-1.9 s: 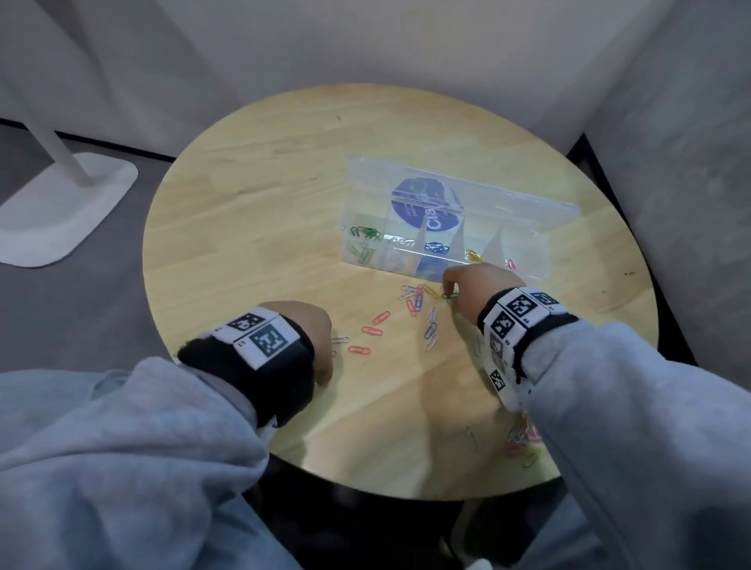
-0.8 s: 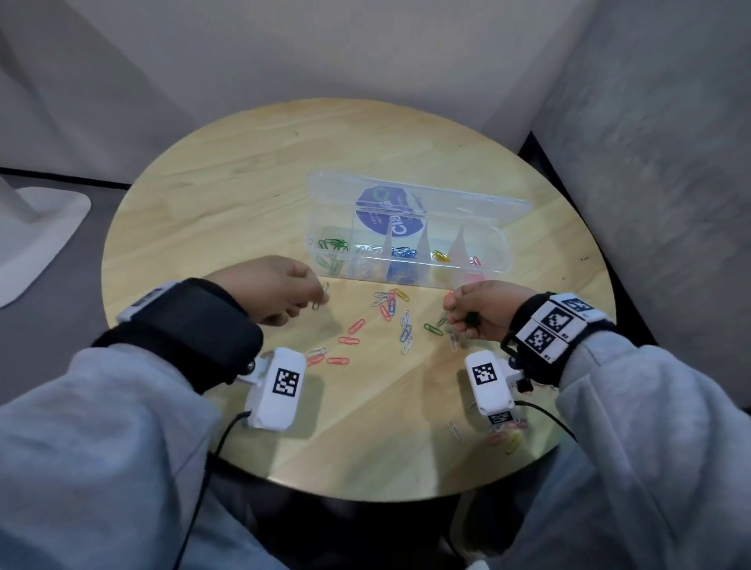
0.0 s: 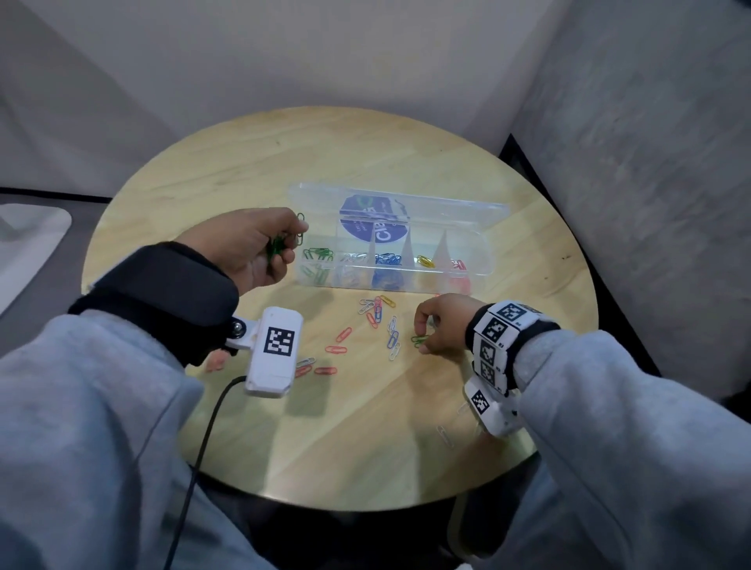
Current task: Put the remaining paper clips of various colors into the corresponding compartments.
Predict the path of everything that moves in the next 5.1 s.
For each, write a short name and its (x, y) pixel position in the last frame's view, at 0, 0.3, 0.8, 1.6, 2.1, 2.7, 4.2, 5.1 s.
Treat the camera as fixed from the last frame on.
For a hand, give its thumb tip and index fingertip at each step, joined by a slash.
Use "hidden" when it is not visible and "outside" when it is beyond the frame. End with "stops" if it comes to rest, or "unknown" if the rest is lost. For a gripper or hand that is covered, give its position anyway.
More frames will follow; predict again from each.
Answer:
bunch of green paper clips: (279, 244) (273, 261) (281, 268) (309, 235) (319, 251) hidden hidden hidden
bunch of red paper clips: hidden hidden hidden hidden hidden (215, 358) (285, 337) hidden
left hand: (302, 229)/(297, 229) (294, 243)/(291, 244) (308, 251)/(304, 251) (315, 232)/(305, 234) (314, 232)/(317, 203) (194, 322)/(163, 331) (285, 326)/(296, 316) (306, 366)/(314, 356)
right hand: (416, 349)/(419, 333) (419, 348)/(425, 342) (424, 346)/(423, 346) (333, 239)/(339, 243) (339, 241)/(327, 225) (343, 340)/(341, 323) (349, 368)/(343, 365) (421, 333)/(422, 328)

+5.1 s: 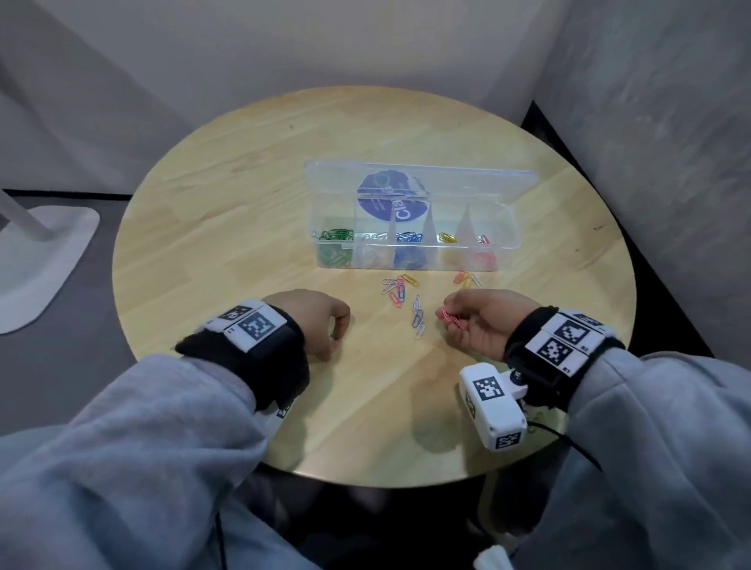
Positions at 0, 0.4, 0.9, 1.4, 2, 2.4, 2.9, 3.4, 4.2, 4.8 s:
bunch of red paper clips: hidden hidden (359, 276) (365, 280) (370, 284) (373, 287) hidden hidden (481, 311) hidden
bunch of red paper clips: (451, 317) (473, 310) hidden hidden hidden hidden hidden (562, 329) hidden hidden
left hand: (331, 347)/(339, 337) (335, 343)/(330, 345) (363, 263)/(360, 262) (387, 297)/(399, 288) (395, 322)/(390, 319) (382, 285)/(384, 269) (401, 278)/(397, 279) (408, 286)/(409, 286) (487, 303)/(502, 302) (527, 407)/(541, 401)
right hand: (446, 310)/(447, 305) (462, 294)/(455, 292) (515, 297)/(517, 296) (493, 301)/(450, 273) (491, 295)/(476, 294) (468, 301)/(473, 297) (501, 287)/(510, 287) (539, 315)/(531, 321) (533, 368)/(550, 356) (545, 352)/(540, 349)

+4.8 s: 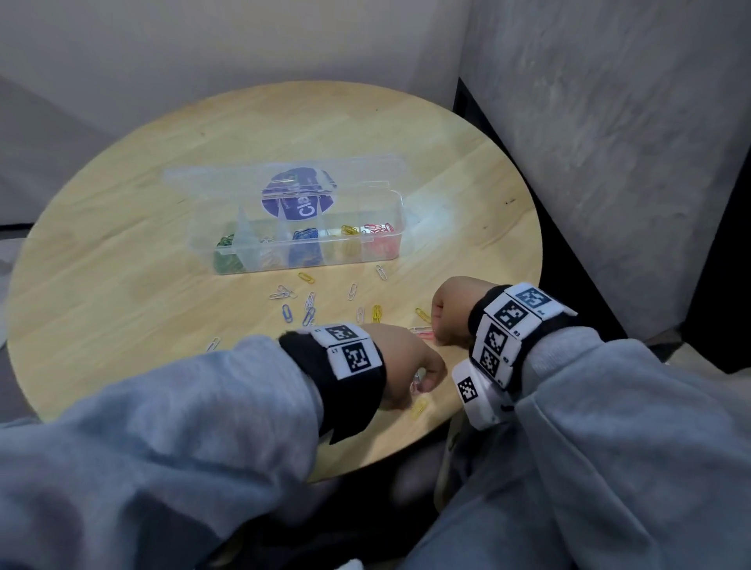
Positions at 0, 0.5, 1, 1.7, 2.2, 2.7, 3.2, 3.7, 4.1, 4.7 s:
bunch of red paper clips: hidden hidden hidden hidden (279, 302) (287, 278) (304, 237) (375, 222) hidden hidden
bunch of red paper clips: hidden hidden (457, 304) hidden hidden (433, 261) (400, 211) (379, 223) hidden hidden
left hand: (409, 396)/(426, 388) (389, 362)/(383, 355) (381, 370)/(361, 359) (350, 355)/(342, 356) (295, 295)/(286, 284) (293, 263)/(304, 258) (292, 258)/(325, 216) (350, 221)/(379, 195) (364, 216)/(384, 189) (387, 320)/(374, 314)
right hand: (442, 336)/(444, 333) (437, 317)/(443, 319) (436, 301)/(434, 294) (386, 357)/(403, 340) (394, 359)/(400, 362) (414, 253)/(403, 243) (402, 203)/(383, 189) (413, 202)/(387, 188) (434, 250)/(428, 255) (421, 312)/(429, 314)

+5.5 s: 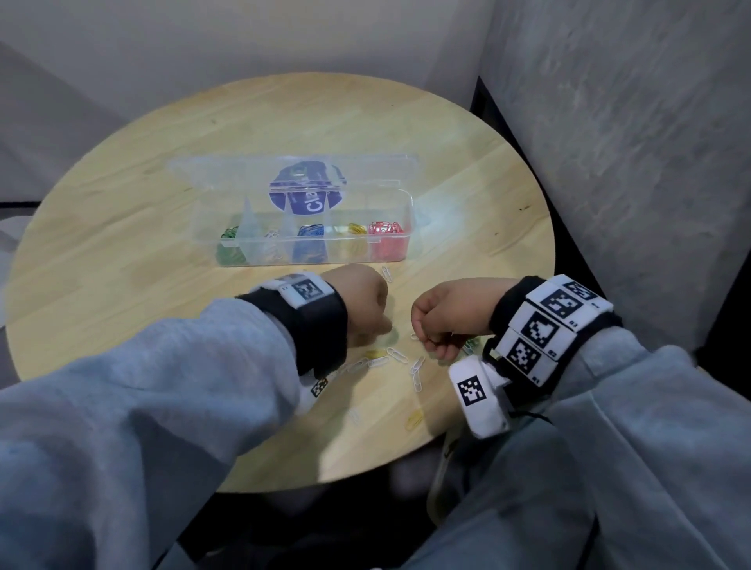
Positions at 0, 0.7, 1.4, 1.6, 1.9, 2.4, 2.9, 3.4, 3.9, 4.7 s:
bunch of yellow paper clips: hidden hidden hidden hidden (263, 277) hidden hidden hidden (360, 228) hidden
bunch of yellow paper clips: hidden hidden (418, 280) (409, 280) (394, 281) (391, 245) (388, 210) (350, 224) hidden hidden
left hand: (379, 321)/(373, 322) (348, 320)/(357, 324) (368, 352)/(369, 352) (343, 322)/(337, 314) (266, 266)/(263, 258) (293, 273)/(316, 263) (296, 279)/(295, 280) (317, 220)/(310, 230) (361, 204)/(364, 189) (312, 311)/(283, 311)
right hand: (433, 332)/(423, 342) (403, 380)/(396, 374) (427, 282)/(428, 278) (408, 268)/(388, 268) (394, 264)/(378, 271) (386, 236)/(376, 240) (393, 222)/(375, 213) (361, 227)/(342, 192) (443, 240)/(431, 248) (360, 311)/(343, 287)

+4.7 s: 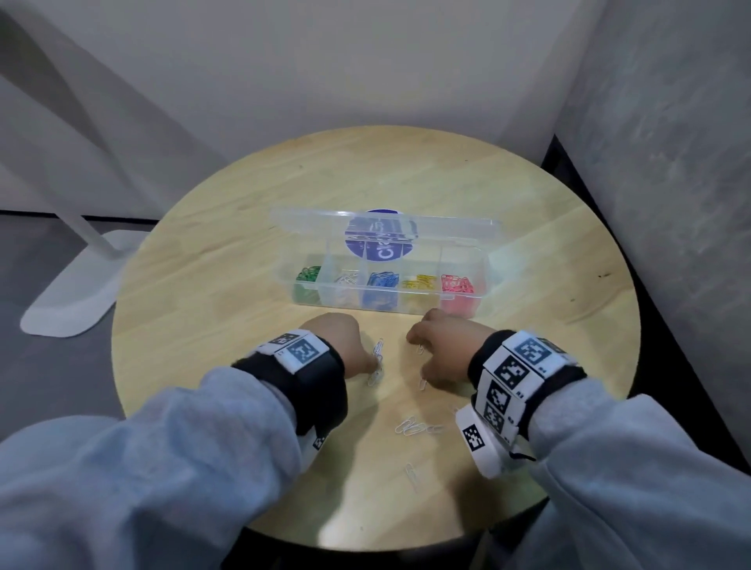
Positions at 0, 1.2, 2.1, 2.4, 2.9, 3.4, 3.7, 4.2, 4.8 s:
bunch of blue paper clips: (375, 371) (367, 263) hidden hidden hidden hidden hidden hidden hidden
bunch of white paper clips: hidden hidden hidden hidden hidden (371, 311) (362, 327) hidden hidden
bunch of white paper clips: hidden hidden (412, 387) (412, 391) (433, 347) (495, 317) (515, 336) hidden hidden
left hand: (378, 359)/(351, 357) (362, 271)/(361, 276) (333, 332)/(359, 323) (352, 332)/(349, 327) (351, 345)/(355, 341) (365, 308)/(384, 312) (393, 298)/(378, 326) (376, 378)/(364, 363) (378, 329)/(371, 304)
right hand: (427, 366)/(409, 338) (443, 341)/(422, 346) (416, 383)/(409, 382) (419, 383)/(419, 384) (431, 348)/(422, 344) (492, 306)/(478, 306) (479, 323)/(483, 323) (477, 340)/(481, 339) (457, 377)/(450, 365)

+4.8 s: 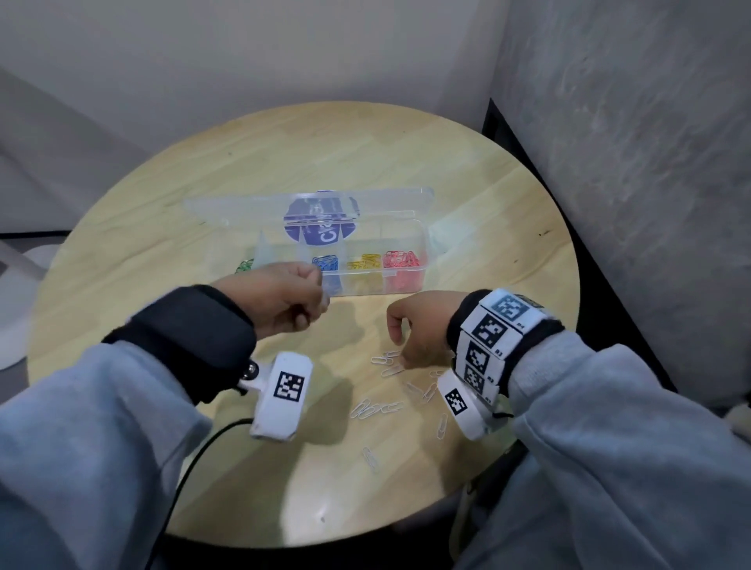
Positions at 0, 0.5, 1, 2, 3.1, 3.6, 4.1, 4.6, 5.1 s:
bunch of white paper clips: hidden hidden hidden hidden hidden (344, 324) (361, 327) (301, 299) hidden
bunch of white paper clips: hidden hidden hidden (439, 296) hidden (457, 308) (372, 302) (301, 299) hidden
left hand: (314, 316)/(301, 291) (257, 290)/(232, 298) (232, 387)/(211, 380) (243, 274)/(229, 285) (376, 371)/(377, 371) (353, 317)/(349, 303) (356, 276)/(395, 302) (307, 278)/(320, 278) (242, 269)/(267, 235)
right hand: (406, 353)/(397, 342) (390, 356)/(387, 358) (407, 327)/(412, 325) (427, 288)/(413, 294) (500, 350)/(498, 346) (467, 304)/(443, 306) (377, 307)/(349, 296) (483, 334)/(501, 332) (489, 370)/(503, 364)

